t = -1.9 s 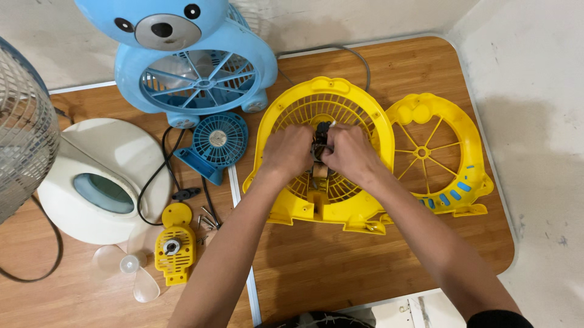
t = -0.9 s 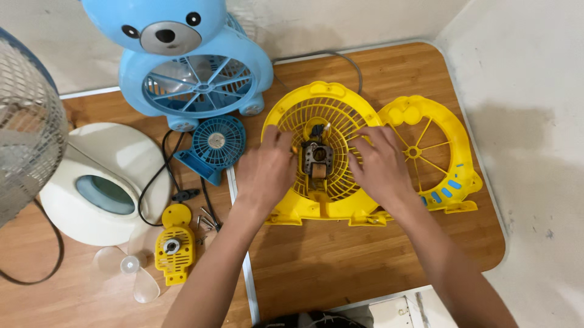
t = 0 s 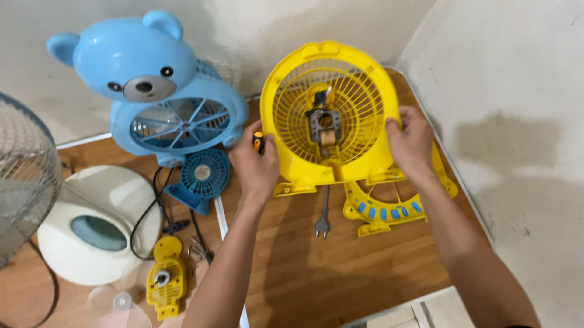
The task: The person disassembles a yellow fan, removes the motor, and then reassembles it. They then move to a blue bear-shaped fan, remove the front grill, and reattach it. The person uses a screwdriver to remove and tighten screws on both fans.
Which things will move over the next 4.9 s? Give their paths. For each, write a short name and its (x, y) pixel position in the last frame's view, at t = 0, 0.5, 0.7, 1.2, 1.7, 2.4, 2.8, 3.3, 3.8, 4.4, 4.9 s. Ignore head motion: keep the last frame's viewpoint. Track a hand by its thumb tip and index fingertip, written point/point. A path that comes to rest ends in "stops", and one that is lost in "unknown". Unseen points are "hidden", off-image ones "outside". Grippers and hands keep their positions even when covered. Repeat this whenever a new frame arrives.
yellow fan housing with motor: (328, 118) (380, 81) (386, 80) (390, 88) (389, 96) (390, 94) (393, 87) stops
small teal fan: (200, 180) (200, 180) (200, 180) (200, 180) (200, 180) (200, 180) (200, 180) (200, 180) (216, 174) (201, 176) (157, 188)
orange and black screwdriver: (258, 141) (323, 100) (331, 100) (337, 103) (341, 113) (329, 117) (299, 142) (190, 192) (182, 194) (174, 197) (160, 201)
left hand: (270, 135)/(262, 121) (333, 100)/(325, 78) (340, 100)/(333, 77) (347, 103)/(342, 80) (353, 113)/(343, 93) (346, 112)/(327, 99) (311, 138)/(304, 127) (204, 195)/(191, 182) (212, 204)/(174, 175) (195, 204)/(151, 177) (142, 210)/(105, 206)
right hand: (390, 117)/(389, 112) (437, 83)/(437, 81) (443, 83)/(442, 80) (453, 87)/(449, 85) (444, 98)/(455, 84) (408, 116)/(410, 104) (341, 129)/(341, 112) (230, 195)/(228, 165) (223, 174)/(236, 146) (210, 179)/(213, 152) (167, 197)/(166, 173)

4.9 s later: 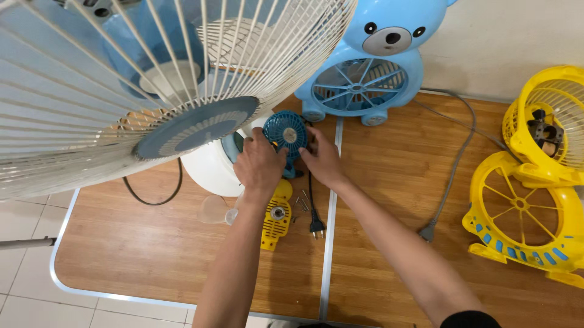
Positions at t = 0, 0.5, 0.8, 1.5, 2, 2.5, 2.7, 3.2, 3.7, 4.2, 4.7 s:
blue bear-shaped fan: (372, 59) (372, 59) (372, 59) (374, 60) (379, 67) (433, 108) (434, 125) (424, 170) (419, 209) (403, 197) (396, 174)
small teal fan: (287, 138) (283, 129) (283, 127) (294, 134) stops
orange and black screwdriver: (306, 149) (294, 147) (287, 145) (328, 95) (317, 101) (347, 131) (341, 146) (325, 171) (339, 199) (336, 192) (336, 170)
left hand: (287, 152)/(260, 135) (281, 136)/(252, 118) (295, 143)/(277, 124) (332, 98)/(311, 62) (321, 106)/(310, 71) (356, 135)/(361, 102) (354, 151)/(361, 120) (347, 170)/(351, 154) (359, 194)/(355, 174) (350, 188)/(348, 168) (348, 167)/(345, 149)
right hand: (302, 150)/(307, 128) (304, 147)/(307, 128) (315, 144)/(316, 125) (404, 91)/(421, 59) (422, 101)/(426, 71) (473, 146)/(484, 122) (480, 162)/(490, 140) (477, 169)/(479, 170) (453, 216)/(477, 186) (424, 224)/(456, 187) (415, 199)/(448, 166)

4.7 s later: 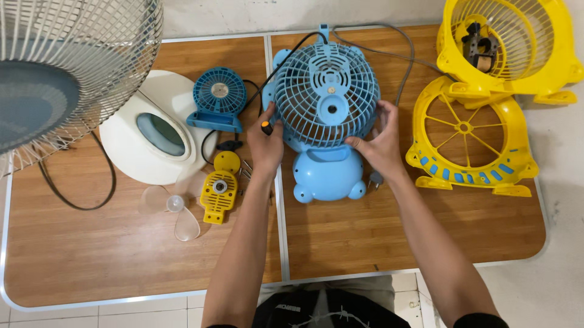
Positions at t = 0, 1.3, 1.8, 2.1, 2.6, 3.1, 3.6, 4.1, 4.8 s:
orange and black screwdriver: (266, 128) (292, 187) (300, 186) (300, 184) (302, 183) (302, 187) (304, 190) (303, 190) (314, 186)
left hand: (278, 122)/(273, 103) (302, 193)/(293, 174) (307, 194)/(302, 173) (305, 191)/(302, 171) (306, 191)/(304, 170) (305, 192)/(306, 174) (309, 195)/(306, 183) (318, 195)/(300, 189) (308, 193)/(322, 171)
right hand: (346, 141)/(377, 101) (306, 200)/(310, 179) (305, 194)/(309, 183) (306, 193)/(309, 182) (306, 193)/(307, 182) (304, 193)/(309, 183) (306, 195)/(309, 182) (310, 194)/(310, 183) (312, 186)/(312, 171)

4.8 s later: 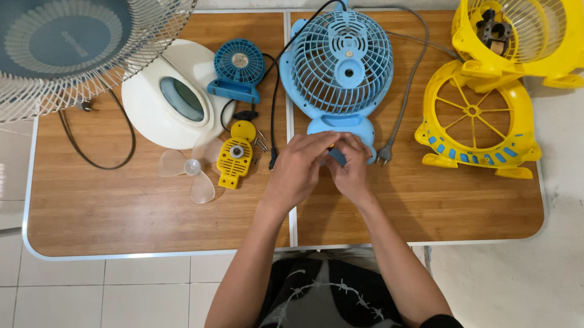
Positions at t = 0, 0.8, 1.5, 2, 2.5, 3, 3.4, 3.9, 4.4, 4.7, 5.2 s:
orange and black screwdriver: (329, 149) (325, 146) (319, 148) (319, 148) (322, 145) (322, 148) (320, 143) (316, 147) (320, 142) (321, 143) (320, 147)
left hand: (323, 157)/(338, 133) (323, 147)/(331, 134) (334, 151)/(313, 147) (321, 153)/(322, 138) (330, 147)/(319, 134) (327, 156)/(319, 145) (325, 148)/(323, 128) (328, 151)/(311, 142) (323, 153)/(327, 127) (321, 153)/(327, 132) (328, 154)/(318, 132)

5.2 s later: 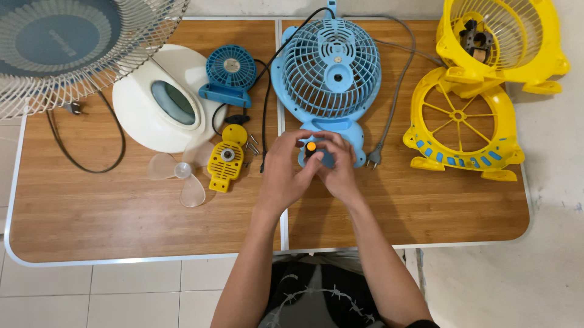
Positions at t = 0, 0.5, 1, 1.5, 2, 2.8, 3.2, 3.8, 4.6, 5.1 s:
orange and black screwdriver: (311, 149) (311, 150) (307, 152) (307, 149) (309, 141) (305, 142) (313, 140) (321, 139) (322, 139) (317, 144)
left hand: (319, 155)/(309, 134) (314, 158)/(310, 142) (320, 162)/(317, 132) (317, 156)/(305, 141) (307, 151)/(312, 127) (316, 149)/(310, 132) (306, 141)/(299, 128) (303, 160)/(305, 153) (298, 156)/(300, 150) (300, 149)/(303, 138)
right hand: (309, 161)/(311, 150) (308, 166)/(311, 148) (306, 164)/(307, 151) (309, 161)/(312, 147) (308, 157)/(307, 147) (309, 156)/(308, 144) (308, 157)/(312, 143) (317, 148)/(318, 140) (317, 151)/(317, 141) (312, 155)/(311, 145)

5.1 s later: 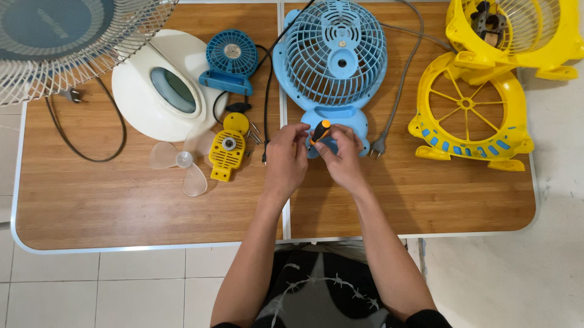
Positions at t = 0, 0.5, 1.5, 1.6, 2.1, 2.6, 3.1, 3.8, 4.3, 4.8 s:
orange and black screwdriver: (320, 132) (321, 132) (312, 130) (312, 130) (314, 129) (321, 128) (327, 125) (328, 128) (328, 129) (352, 125)
left hand: (303, 137)/(306, 126) (305, 137)/(310, 123) (315, 139)/(315, 116) (313, 138)/(313, 119) (314, 135)/(302, 123) (306, 156)/(304, 143) (304, 151)/(311, 140) (312, 160)/(315, 156) (310, 155)/(315, 148) (312, 139)/(309, 132)
right hand: (315, 144)/(314, 134) (316, 146)/(314, 136) (312, 147)/(312, 134) (312, 149)/(312, 134) (310, 148)/(316, 136) (318, 142)/(315, 132) (324, 139)/(320, 131) (326, 142)/(320, 133) (325, 141)/(321, 133) (343, 138)/(344, 127)

